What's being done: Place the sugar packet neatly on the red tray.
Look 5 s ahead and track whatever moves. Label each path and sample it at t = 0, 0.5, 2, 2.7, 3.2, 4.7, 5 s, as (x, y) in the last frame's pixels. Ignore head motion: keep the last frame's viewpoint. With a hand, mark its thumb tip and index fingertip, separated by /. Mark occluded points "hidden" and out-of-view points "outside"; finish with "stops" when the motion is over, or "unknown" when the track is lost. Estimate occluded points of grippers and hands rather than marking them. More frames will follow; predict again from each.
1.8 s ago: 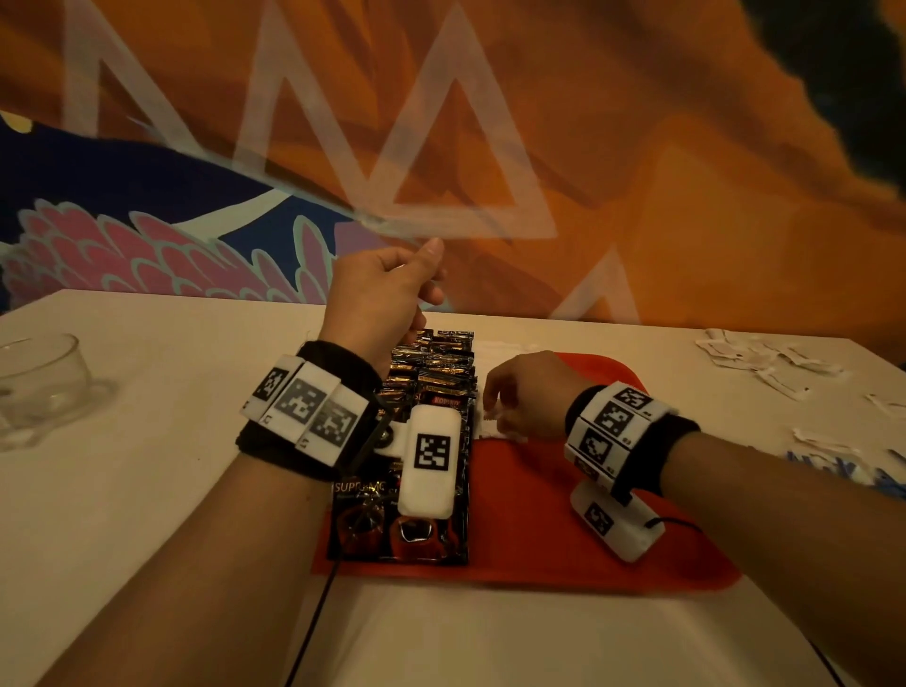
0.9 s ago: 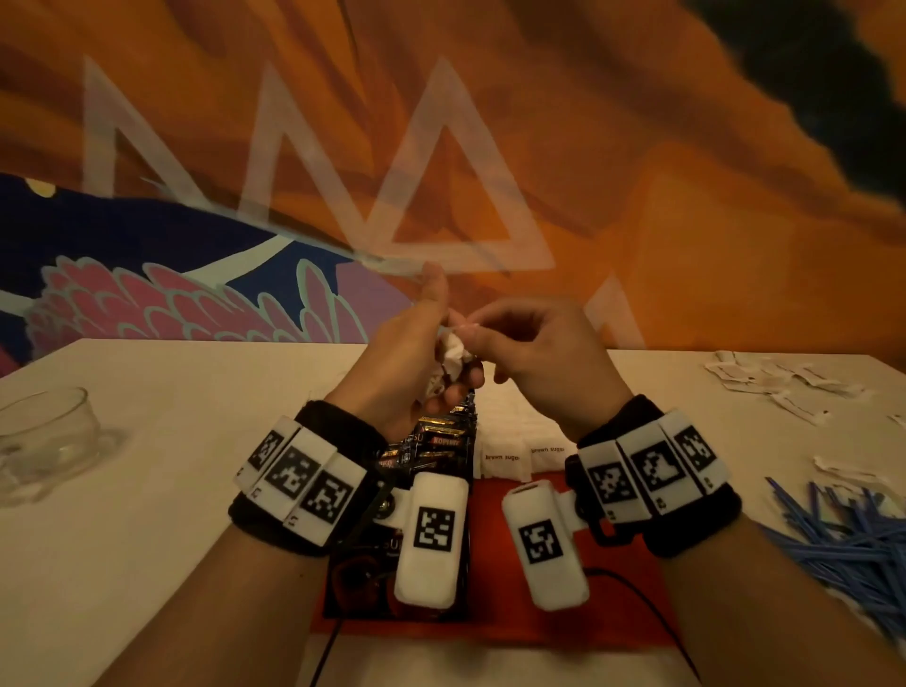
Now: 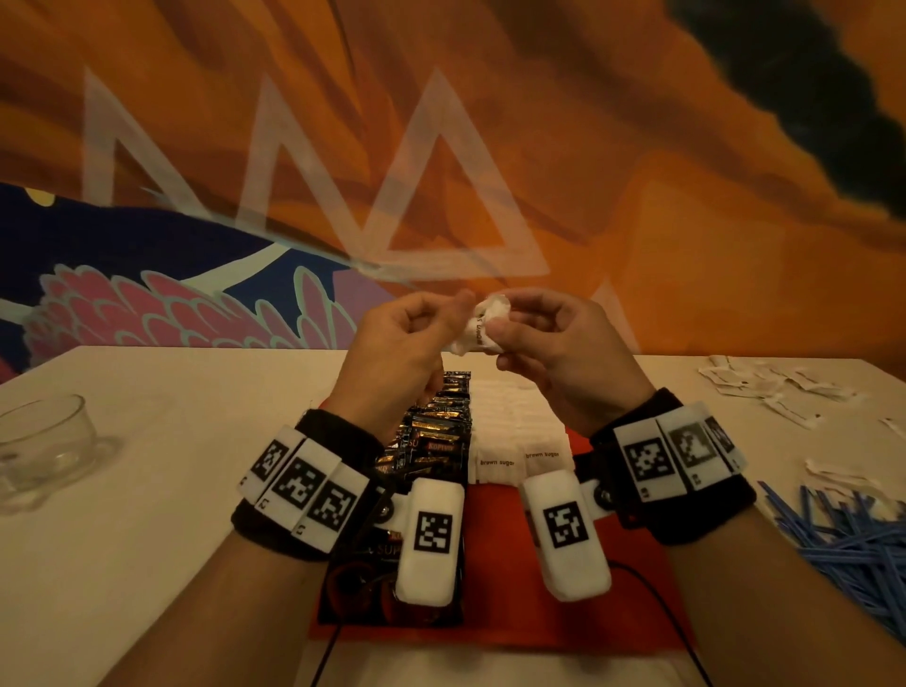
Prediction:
white brown-sugar packet: (484, 323) (474, 341) (510, 351) (542, 474) (544, 481) (547, 472) (547, 472)
left hand: (467, 298)/(471, 314) (485, 344)/(473, 319) (493, 351)/(500, 314) (468, 335)/(481, 306) (456, 319)/(468, 309) (469, 326)/(463, 317) (490, 331)/(477, 317)
right hand: (487, 327)/(489, 301) (484, 328)/(486, 321) (527, 357)/(517, 340) (546, 472)/(536, 461) (528, 481)/(513, 462) (476, 335)/(487, 320) (507, 315)/(513, 312)

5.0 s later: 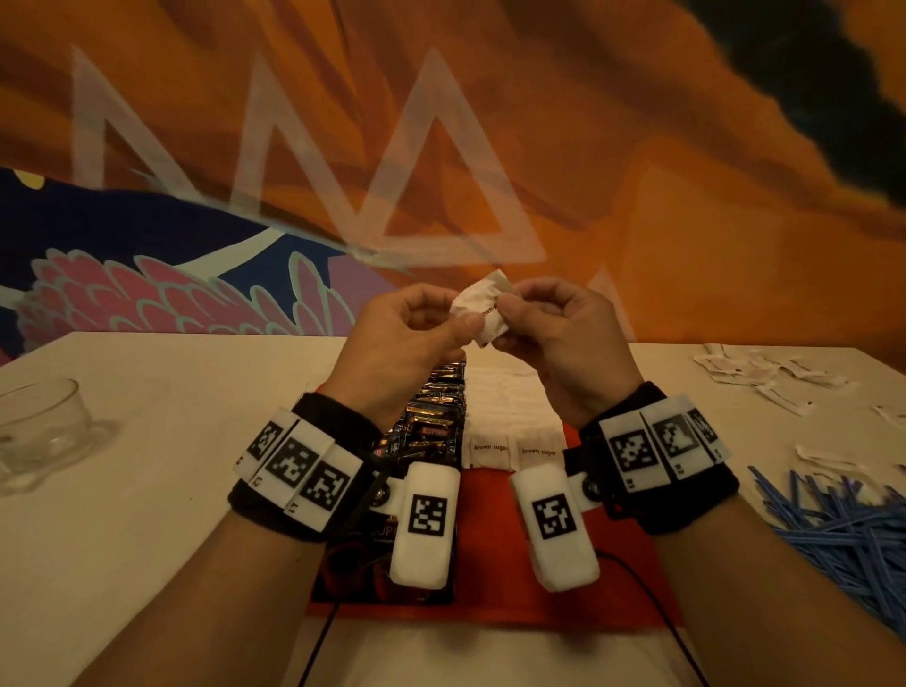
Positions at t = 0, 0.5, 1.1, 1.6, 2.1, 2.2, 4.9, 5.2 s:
white brown-sugar packet: (483, 306) (473, 302) (491, 319) (496, 429) (488, 455) (491, 459) stops
bunch of white sugar packets: (740, 368) (740, 368) (740, 368) (740, 368) (740, 368) (740, 368) hidden (717, 355)
left hand: (483, 314)/(470, 301) (447, 294)/(434, 280) (474, 313)/(479, 271) (452, 323)/(461, 287) (428, 299)/(442, 263) (427, 299)/(440, 260) unknown
right hand: (500, 299)/(506, 296) (478, 314)/(473, 299) (502, 319)/(501, 315) (507, 428)/(522, 414) (492, 453)/(511, 447) (493, 457)/(524, 440) unknown

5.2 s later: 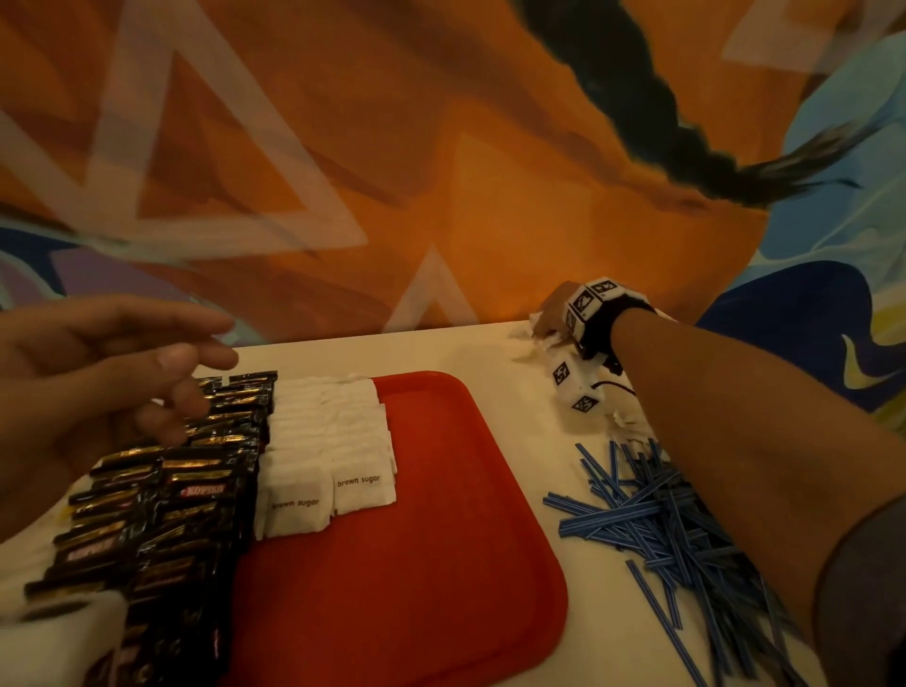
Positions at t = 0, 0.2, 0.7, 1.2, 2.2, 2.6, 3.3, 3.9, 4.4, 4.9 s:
bunch of white sugar packets: (544, 333) (465, 301) outside outside outside outside outside outside outside outside
white brown-sugar packet: hidden hidden hidden hidden hidden (113, 334) (136, 350) (148, 355) (292, 450) (358, 501)
left hand: (170, 346)/(219, 314) (196, 355)/(250, 345) (86, 288)/(178, 279) (24, 281)/(84, 255) (77, 279)/(114, 280) (91, 341)/(128, 301) (145, 312)/(172, 348) (172, 332)/(170, 324) (118, 300)/(144, 344) (108, 295)/(137, 341)
right hand: (524, 334)/(540, 324) (462, 305)/(466, 288) (109, 366)/(85, 359) (41, 383)/(23, 298) (110, 346)/(93, 342) (219, 309)/(227, 324) (207, 335)/(225, 318) (226, 293)/(220, 319) (315, 443)/(333, 422) (359, 490)/(384, 469)

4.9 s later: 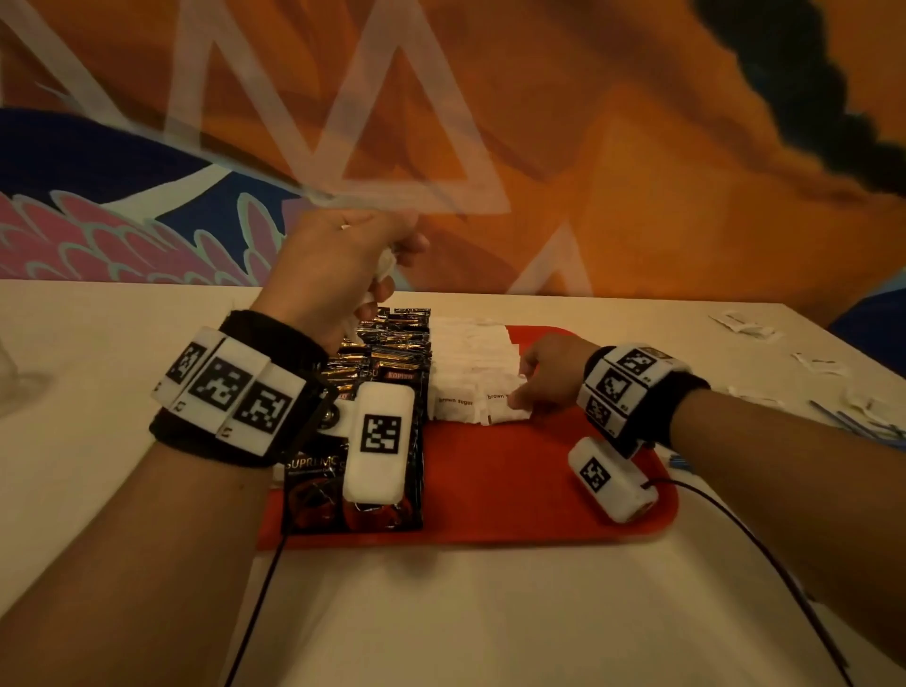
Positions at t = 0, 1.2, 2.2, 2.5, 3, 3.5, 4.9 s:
bunch of white sugar packets: (384, 266) (391, 281) (374, 249) (373, 239) (379, 253) hidden hidden
white brown-sugar packet: hidden hidden (439, 245) (447, 248) (440, 234) (440, 256) (447, 417)
left hand: (408, 216)/(422, 247) (388, 210)/(419, 253) (416, 243)/(421, 241) (407, 227)/(423, 223) (437, 231)/(431, 239) (419, 220)/(421, 243) (375, 186)/(388, 225)
right hand: (503, 401)/(522, 389) (385, 276)/(402, 253) (435, 267)/(434, 236) (435, 273)/(438, 246) (453, 241)/(455, 229) (442, 271)/(443, 253) (456, 419)/(442, 403)

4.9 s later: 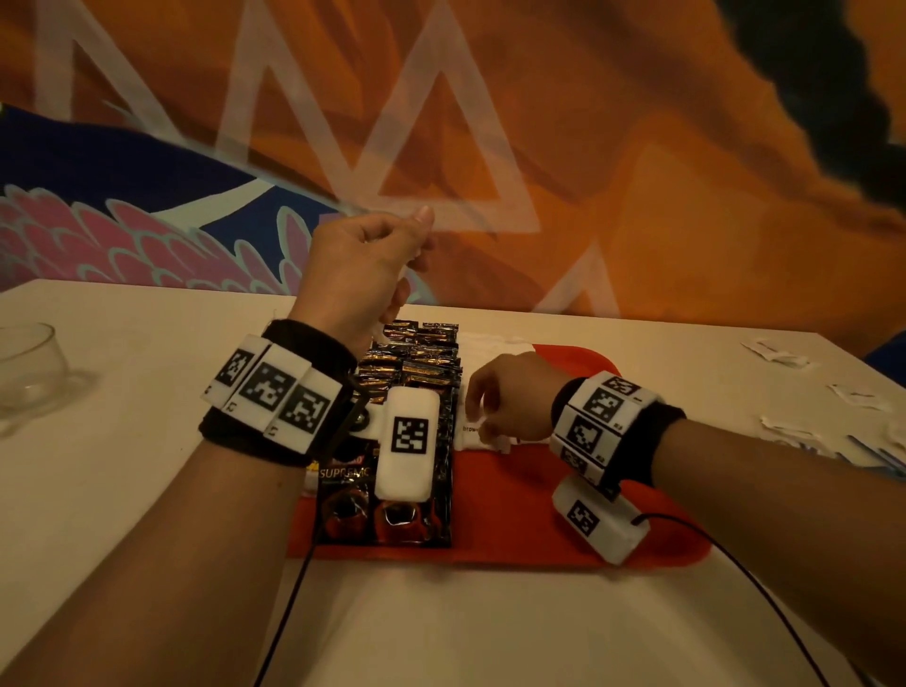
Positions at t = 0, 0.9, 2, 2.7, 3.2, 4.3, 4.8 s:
bunch of white sugar packets: hidden (433, 305) (415, 263) (407, 263) (421, 265) (411, 254) (426, 298)
white brown-sugar packet: hidden hidden (499, 248) (486, 252) (498, 263) (532, 440) (534, 441)
left hand: (423, 208)/(432, 244) (445, 222)/(449, 261) (469, 240)/(464, 244) (457, 247)/(454, 250) (467, 253)/(482, 238) (457, 251)/(468, 230) (450, 242)/(467, 252)
right hand: (484, 437)/(470, 419) (456, 279)/(457, 288) (484, 276)/(506, 259) (492, 270)/(483, 234) (504, 281)/(507, 249) (526, 444)/(519, 414) (509, 435)/(505, 407)

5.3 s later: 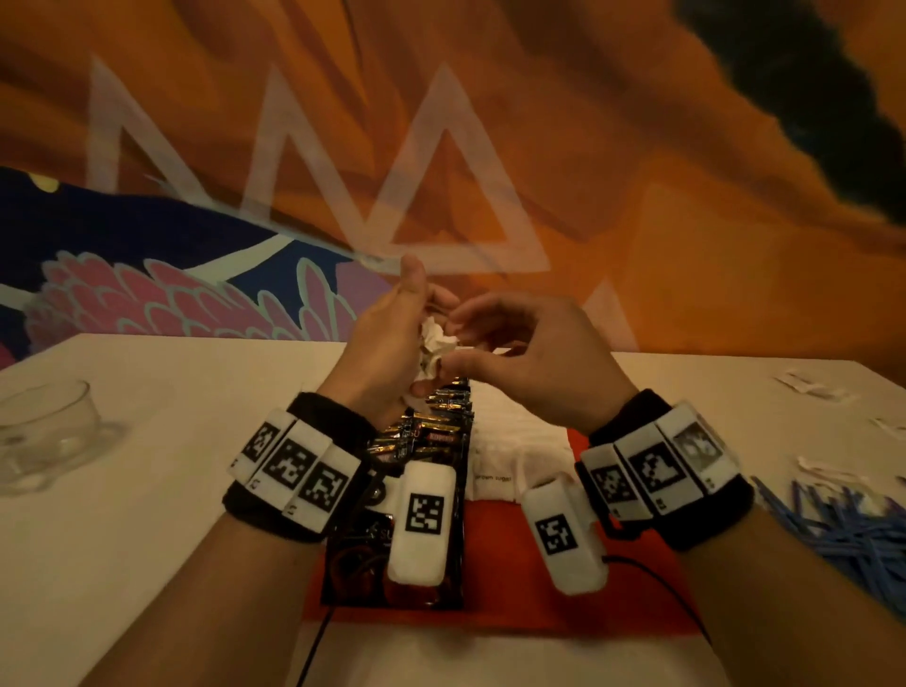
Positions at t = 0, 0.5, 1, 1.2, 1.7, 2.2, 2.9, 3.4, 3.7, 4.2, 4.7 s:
bunch of white sugar packets: (433, 347) (432, 371) (421, 331) (417, 315) (430, 327) (432, 319) (422, 323) (415, 325) (412, 326) (436, 342) (422, 386)
white brown-sugar packet: hidden (480, 319) (489, 318) (494, 313) (493, 312) (511, 312) (495, 488) (489, 497) (487, 496) (498, 490) (498, 490)
white brown-sugar packet: hidden hidden hidden hidden hidden hidden hidden hidden hidden (445, 333) (477, 318)
left hand: (411, 254)/(461, 305) (482, 316)/(484, 324) (466, 309)/(456, 292) (466, 309)/(464, 302) (475, 319)/(485, 287) (493, 316)/(494, 258) (445, 287)/(448, 241) (440, 289)/(445, 253) (422, 267)/(437, 273) (423, 247)/(456, 282) (451, 256)/(481, 301)
right hand: (442, 357)/(451, 329) (490, 312)/(501, 313) (477, 336)/(494, 310) (489, 325)/(500, 288) (500, 319)/(496, 285) (526, 313)/(529, 309) (511, 477)/(528, 482) (493, 481)/(485, 466) (495, 500)/(477, 479) (458, 327)/(458, 289) (487, 313)/(489, 310)

